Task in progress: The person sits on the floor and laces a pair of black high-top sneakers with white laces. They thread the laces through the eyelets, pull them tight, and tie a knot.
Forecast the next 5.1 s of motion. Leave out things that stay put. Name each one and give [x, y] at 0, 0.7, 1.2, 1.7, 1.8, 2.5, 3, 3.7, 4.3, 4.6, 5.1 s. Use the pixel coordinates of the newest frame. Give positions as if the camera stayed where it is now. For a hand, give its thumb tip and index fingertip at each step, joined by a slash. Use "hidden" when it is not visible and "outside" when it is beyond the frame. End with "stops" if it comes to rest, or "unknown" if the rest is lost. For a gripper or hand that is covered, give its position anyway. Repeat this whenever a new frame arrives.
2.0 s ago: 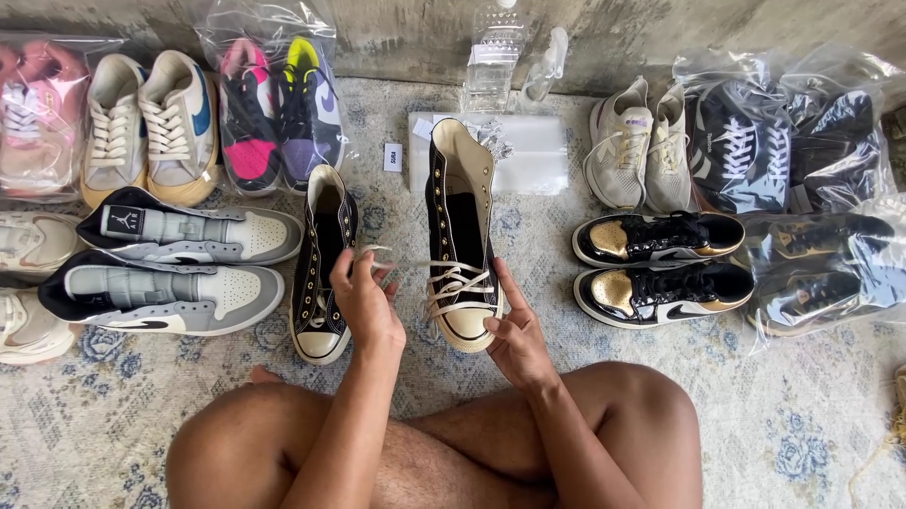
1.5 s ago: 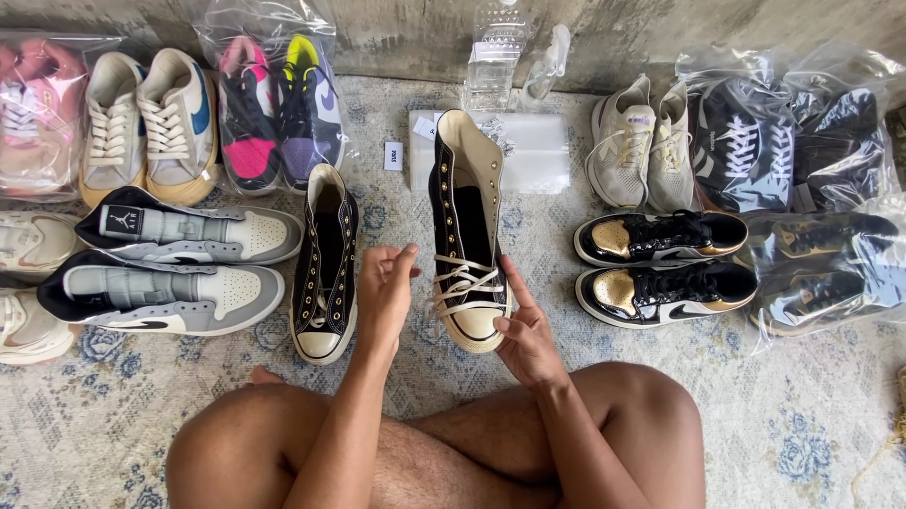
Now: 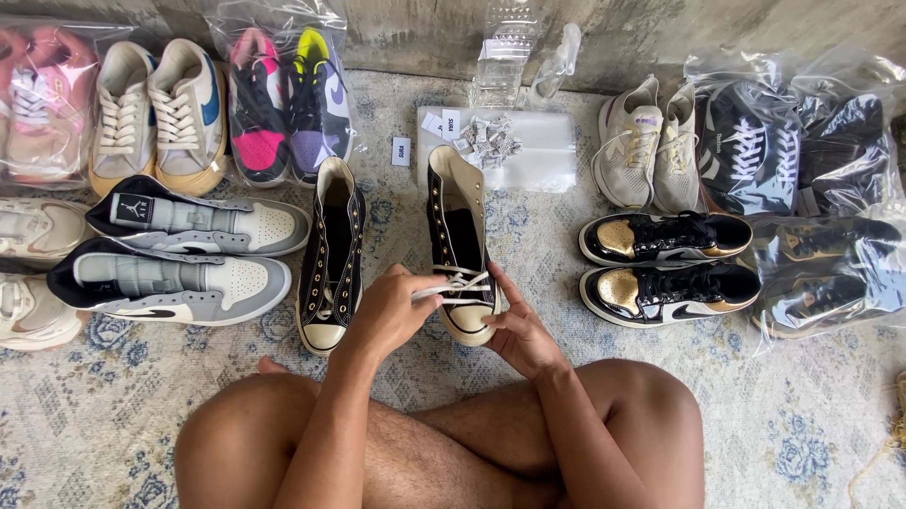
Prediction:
black high-top sneaker: [462, 246] [460, 259] [457, 264] stops
white shoelace: [459, 284] [465, 303] [467, 309] [469, 309] [468, 309] [479, 314] [482, 323] [475, 320] [465, 323] [468, 320] [476, 316]
left hand: [429, 302]/[439, 278] [454, 320]/[450, 309] [459, 325]/[449, 314] [454, 324]/[449, 321] [453, 324]/[452, 319] [455, 319]/[460, 307] [453, 320]/[453, 311] [465, 330]/[463, 327] [451, 298]/[450, 287] [452, 300]/[444, 292] [463, 314]/[440, 315]
right hand: [487, 316]/[491, 259] [482, 334]/[484, 282] [484, 330]/[492, 310] [469, 340]/[466, 332] [469, 338]/[467, 332] [531, 316]/[528, 318] [637, 288]/[623, 282] [496, 312]/[495, 328] [488, 316]/[492, 322] [501, 295]/[499, 303] [526, 282]/[518, 292]

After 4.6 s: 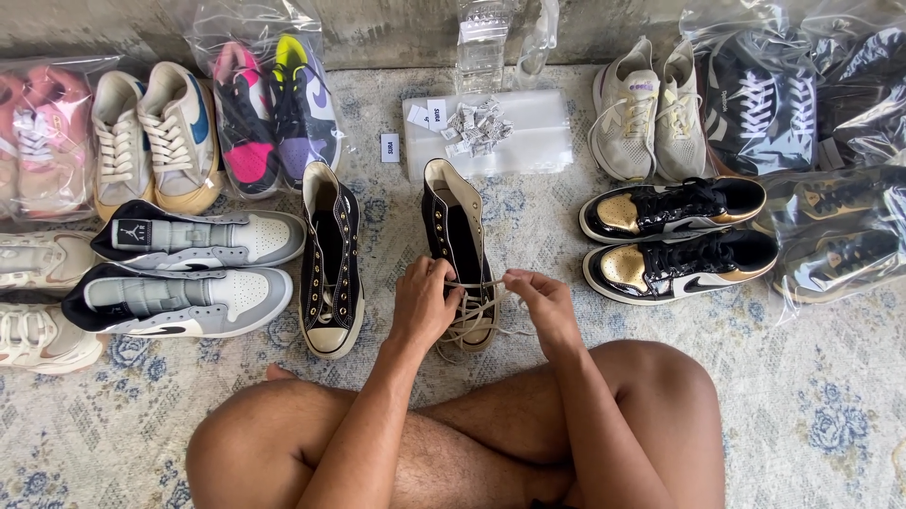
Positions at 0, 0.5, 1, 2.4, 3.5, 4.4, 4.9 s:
white shoelace: [473, 307] [481, 302] [483, 300] [476, 293] [468, 292] [478, 291] [468, 286]
left hand: [458, 287]/[449, 280] [470, 300]/[447, 303] [458, 323]/[453, 317] [436, 259]/[430, 256] [410, 271]/[388, 261] [459, 273]/[456, 275] [411, 264]/[413, 268]
right hand: [503, 279]/[502, 287] [527, 265]/[520, 275] [543, 266]/[542, 237] [592, 266]/[567, 219] [586, 268]/[559, 220] [589, 268]/[555, 214] [557, 271]/[511, 223]

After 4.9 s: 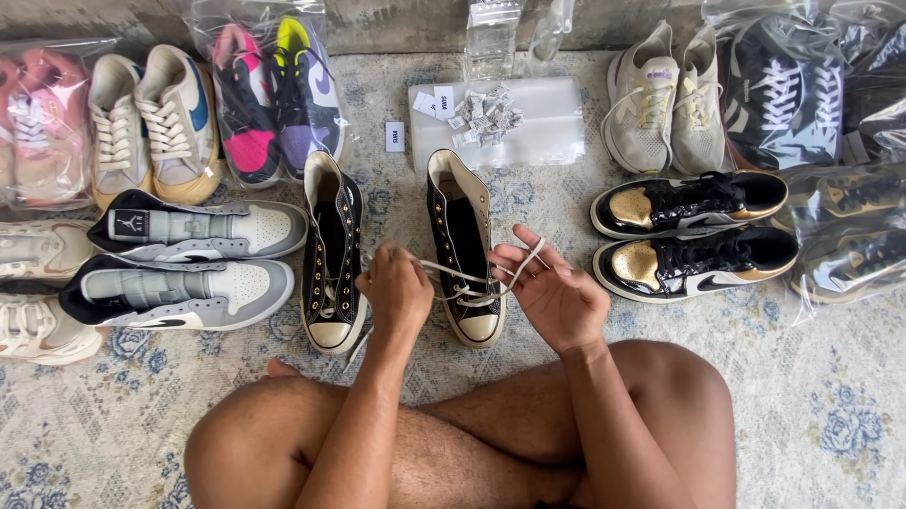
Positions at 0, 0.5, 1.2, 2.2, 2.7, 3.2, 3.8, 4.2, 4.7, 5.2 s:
black high-top sneaker: [464, 247] [464, 247] [462, 248] [483, 226] [486, 192] [453, 201] [431, 207] [411, 211] [489, 229] [464, 243]
white shoelace: [473, 287] [477, 287] [471, 287] [492, 266] [495, 261] [486, 287] [481, 278] [455, 278] [487, 299] [480, 307]
left hand: [415, 263]/[417, 267] [427, 254]/[429, 254] [431, 244]/[408, 241] [442, 263]/[445, 257] [428, 238]/[434, 224] [455, 364]/[422, 251] [466, 251]/[358, 201] [431, 251]/[340, 203] [465, 278]/[439, 219] [451, 261]/[410, 204]
right hand: [565, 275]/[518, 224] [566, 267]/[528, 227] [470, 336]/[527, 284] [501, 286]/[495, 292] [522, 296]/[500, 284] [506, 319]/[491, 285] [496, 313]/[483, 276] [521, 272]/[517, 265] [511, 266]/[502, 270] [501, 270]/[491, 277]

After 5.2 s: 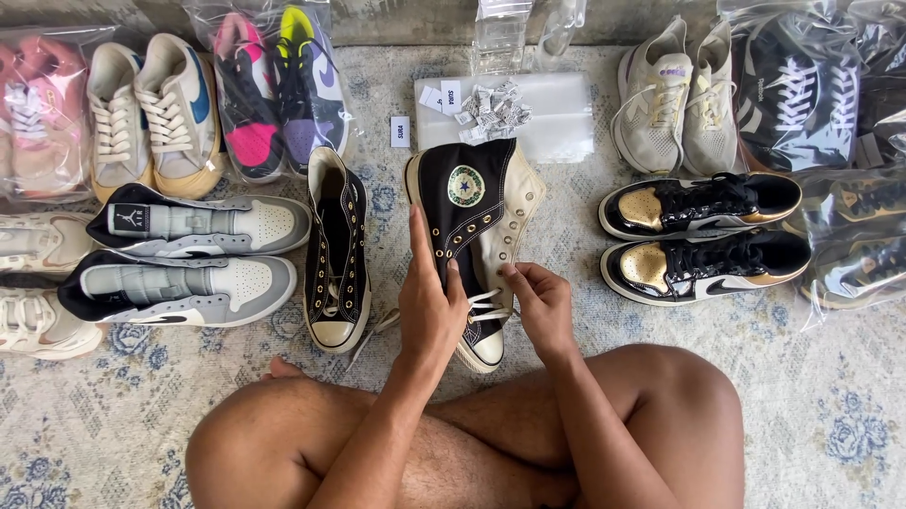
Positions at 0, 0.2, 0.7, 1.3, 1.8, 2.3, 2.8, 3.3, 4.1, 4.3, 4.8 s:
left hand: [456, 259]/[416, 200] [455, 272]/[464, 205] [483, 281]/[466, 244] [488, 291]/[471, 239] [487, 278]/[478, 237] [475, 262]/[464, 228] [486, 271]/[475, 232] [498, 270]/[484, 239] [466, 292]/[461, 279] [461, 301]/[462, 295] [468, 274]/[473, 270]
right hand: [508, 269]/[497, 276] [510, 264]/[500, 272] [510, 262]/[499, 273] [509, 304]/[507, 283] [516, 290]/[513, 279] [508, 308]/[515, 289] [503, 311]/[515, 310] [508, 285]/[516, 286] [499, 297]/[508, 281] [501, 314]/[503, 286] [499, 316]/[500, 311]

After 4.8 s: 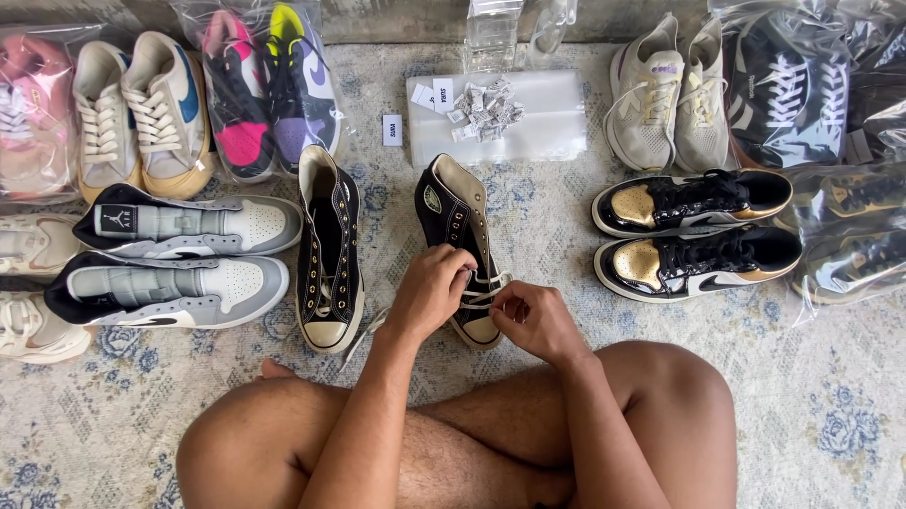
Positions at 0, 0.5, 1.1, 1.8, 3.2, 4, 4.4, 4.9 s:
left hand: [464, 275]/[469, 271] [469, 271]/[475, 268] [469, 263]/[475, 263] [466, 252]/[467, 255] [467, 274]/[473, 270] [468, 259]/[466, 260] [463, 251]/[461, 250] [461, 255]/[458, 254]
right hand: [495, 317]/[496, 311] [499, 318]/[501, 316] [480, 328]/[495, 325] [479, 336]/[490, 326] [504, 296]/[496, 285] [501, 294]/[499, 284] [502, 296]/[499, 287] [502, 286]/[511, 281]

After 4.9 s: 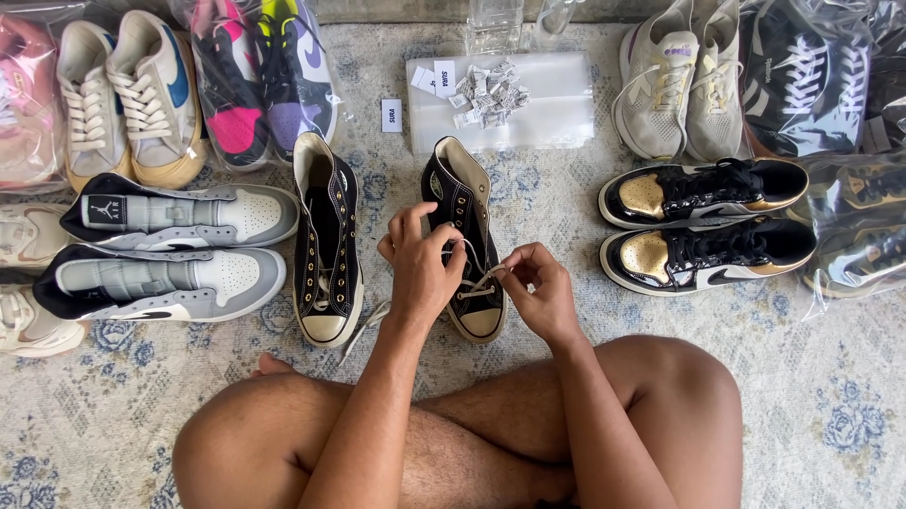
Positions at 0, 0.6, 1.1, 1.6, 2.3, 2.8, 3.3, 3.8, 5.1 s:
left hand: [459, 243]/[456, 242] [456, 254]/[455, 250] [473, 268]/[474, 262] [479, 271]/[475, 267] [454, 250]/[447, 254] [424, 242]/[420, 247] [423, 230]/[421, 232] [434, 233]/[436, 251] [465, 261]/[464, 251]
right hand: [501, 274]/[510, 269] [550, 243]/[518, 253] [538, 243]/[512, 256] [536, 244]/[514, 252] [515, 247]/[492, 254] [511, 256]/[506, 254] [506, 264]/[500, 261] [473, 295]/[492, 259] [488, 281]/[485, 283]

